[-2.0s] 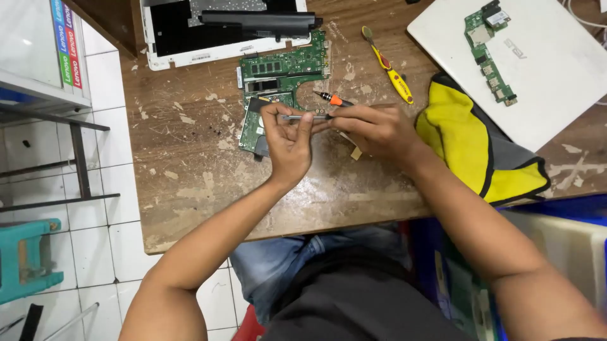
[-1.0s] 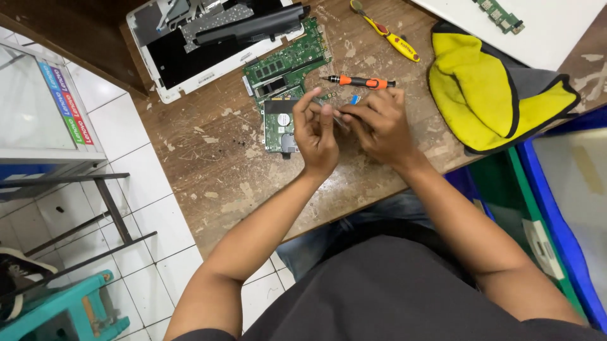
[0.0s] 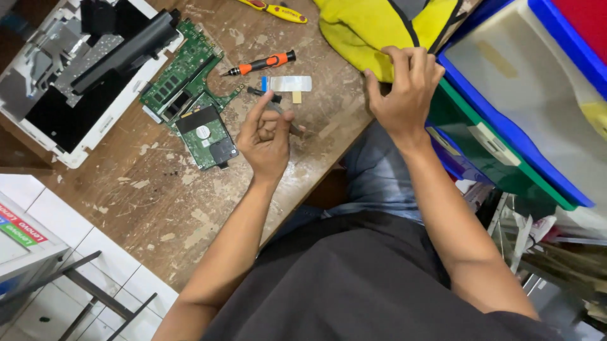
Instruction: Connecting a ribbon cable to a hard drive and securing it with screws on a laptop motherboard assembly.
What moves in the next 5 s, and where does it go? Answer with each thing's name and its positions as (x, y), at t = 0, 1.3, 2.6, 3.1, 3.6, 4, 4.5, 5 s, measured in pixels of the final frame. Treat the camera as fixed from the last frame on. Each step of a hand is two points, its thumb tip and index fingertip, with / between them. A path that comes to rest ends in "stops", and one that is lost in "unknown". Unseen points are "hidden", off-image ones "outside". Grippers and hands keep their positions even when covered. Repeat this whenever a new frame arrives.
thin metal drive bracket: (285, 117) (339, 58) (339, 46) (343, 48) (343, 49) (340, 43) (337, 52) (336, 51)
yellow and grey cloth: (389, 24) outside outside outside outside outside outside outside
left hand: (288, 114)/(269, 93) (346, 62)/(338, 59) (344, 56)/(339, 40) (345, 57)/(340, 40) (345, 57)/(339, 40) (345, 51)/(338, 32) (340, 59)/(336, 42) (340, 59)/(336, 42)
right hand: (368, 67)/(384, 53) (344, 38)/(355, 36) (346, 33)/(343, 35) (350, 26)/(346, 26) (350, 27)/(346, 29) (344, 28)/(342, 29) stops

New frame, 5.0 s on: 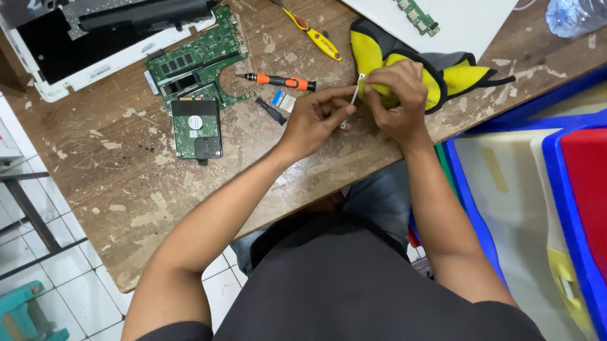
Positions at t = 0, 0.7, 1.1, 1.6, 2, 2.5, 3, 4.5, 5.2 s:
thin metal drive bracket: (353, 99) (354, 100) (353, 97) (350, 95) (349, 92) (353, 93) (349, 87) (327, 91) (335, 93)
yellow and grey cloth: (417, 71) (425, 71) (425, 71) (420, 68) (410, 64) (405, 63) (404, 63) (399, 65) (400, 67)
left hand: (354, 110)/(357, 91) (352, 111)/(356, 96) (351, 108)/(353, 92) (351, 109)/(350, 87) (351, 114)/(347, 82) (354, 120)/(353, 82) (349, 114)/(347, 77) (332, 94)/(316, 81) (340, 97)/(331, 86)
right hand: (366, 82)/(366, 86) (376, 76)/(377, 76) (376, 75)/(378, 75) (360, 87)/(364, 85) (347, 104)/(354, 103) (353, 88)/(358, 86) (346, 98)/(351, 95) (351, 106)/(350, 109) (347, 100)/(351, 95)

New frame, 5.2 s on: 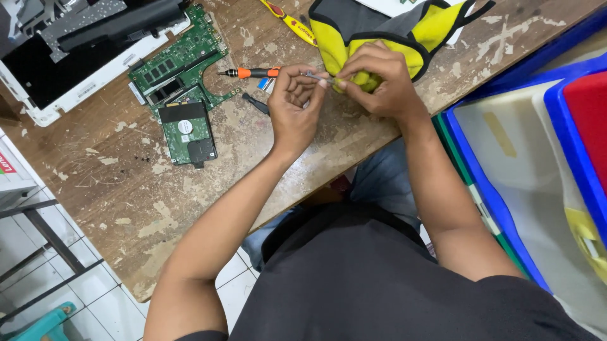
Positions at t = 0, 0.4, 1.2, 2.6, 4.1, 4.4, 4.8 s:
thin metal drive bracket: (320, 78) (314, 79) (317, 110) (248, 139) (248, 151) stops
yellow and grey cloth: (381, 40) (383, 41) (375, 43) (369, 57) stops
laptop hard drive: (188, 134) (188, 134) (188, 134) (185, 133) (220, 162) stops
left hand: (325, 82)/(314, 72) (317, 81)/(307, 73) (307, 118)/(305, 119) (205, 132)/(136, 116) (215, 156)/(205, 145) (235, 159)/(202, 141) (241, 164)/(204, 146)
right hand: (333, 84)/(336, 78) (338, 84)/(339, 83) (333, 96)/(337, 85) (261, 137)/(259, 137) (242, 145)/(235, 120) (241, 147)/(236, 123) (242, 148)/(242, 131)

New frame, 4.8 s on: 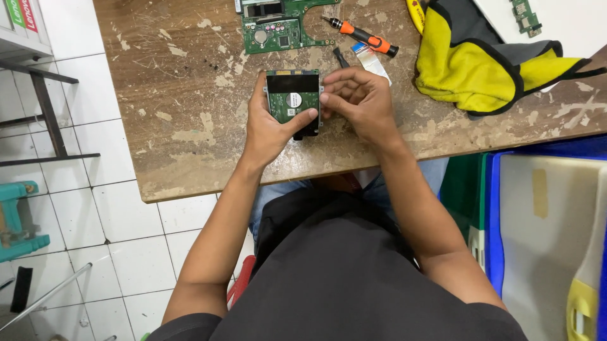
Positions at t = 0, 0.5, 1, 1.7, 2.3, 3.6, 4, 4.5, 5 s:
thin metal drive bracket: (322, 105) (318, 107) (319, 105) (324, 105) (326, 116) (314, 122) (315, 113) (320, 112) (322, 112)
laptop hard drive: (293, 103) (290, 105) (291, 103) (297, 105) (300, 111) (299, 116) (300, 113) (304, 111) (305, 111)
orange and black screwdriver: (363, 37) (363, 37) (363, 37) (363, 37) (363, 37) (363, 37) (361, 34) (405, 31) (447, 33)
left hand: (316, 110)/(289, 77) (318, 117)/(291, 81) (314, 109)/(289, 80) (274, 96)/(287, 72) (330, 126)/(285, 73) (326, 130)/(304, 66) (329, 123)/(311, 72) (330, 122)/(315, 81) (328, 123)/(316, 79)
right hand: (319, 97)/(325, 81) (317, 102)/(320, 87) (319, 96)/(322, 82) (321, 96)/(324, 83) (327, 109)/(331, 91) (310, 121)/(319, 104) (353, 55)/(365, 24) (405, 39)/(405, 32) (448, 38)/(435, 43)

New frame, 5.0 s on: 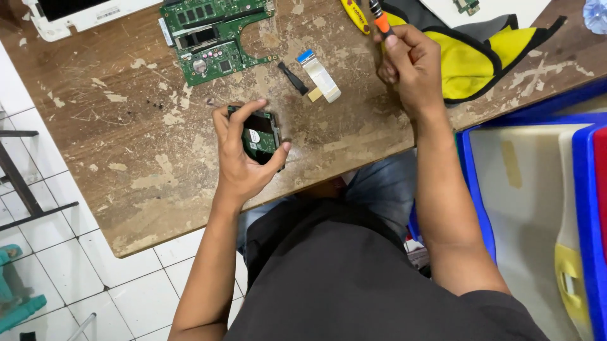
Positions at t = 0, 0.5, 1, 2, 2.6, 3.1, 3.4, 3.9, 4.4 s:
thin metal drive bracket: (277, 135) (278, 134) (279, 135) (279, 133) (236, 129) (251, 126) (260, 123) (269, 118) (264, 118)
laptop hard drive: (259, 138) (261, 135) (262, 135) (262, 133) (224, 138) (233, 135) (242, 131) (251, 124) (247, 122)
orange and black screwdriver: (386, 31) (399, 42) (374, 29) (378, 63) (337, 90) (321, 106) (322, 100) (321, 101) (320, 104)
yellow toothbrush: (353, 11) (353, 11) (326, 13) (307, 16) stops
white ribbon cable with blue tip: (319, 77) (319, 77) (319, 77) (352, 40) (333, 62) stops
left hand: (287, 144)/(263, 104) (290, 142)/(265, 104) (290, 142)/(266, 104) (290, 140)/(266, 103) (253, 130)/(210, 106) (265, 131)/(225, 102) (274, 129)/(236, 99) (273, 130)/(242, 92) (273, 129)/(246, 95)
right hand: (387, 37)/(377, 43) (386, 50)/(400, 40) (366, 37)/(370, 34) (353, 61)/(376, 67) (322, 90)/(331, 72) (315, 107)/(318, 100) (324, 105)/(323, 97) (321, 102)/(318, 95) (318, 105)/(318, 99)

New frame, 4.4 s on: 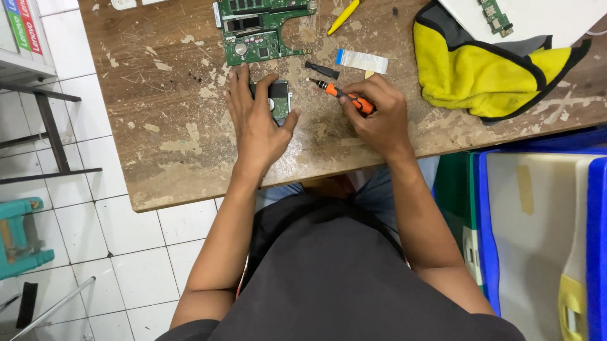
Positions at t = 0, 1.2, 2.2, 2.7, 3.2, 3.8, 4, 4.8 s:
orange and black screwdriver: (343, 96) (345, 108) (347, 114) (352, 105) (357, 98) (345, 104) (336, 108) (321, 83)
left hand: (296, 114)/(276, 78) (305, 103)/(302, 99) (309, 109)/(311, 105) (306, 105)/(281, 75) (289, 116)/(277, 81) (282, 120)/(268, 79) (286, 122)/(274, 81) (289, 117)/(273, 78)
right hand: (341, 97)/(343, 91) (345, 108)/(347, 100) (336, 117)/(338, 107) (344, 109)/(348, 100) (350, 97)/(354, 90) (334, 104)/(337, 92) (326, 108)/(328, 98) (294, 102)/(295, 99)

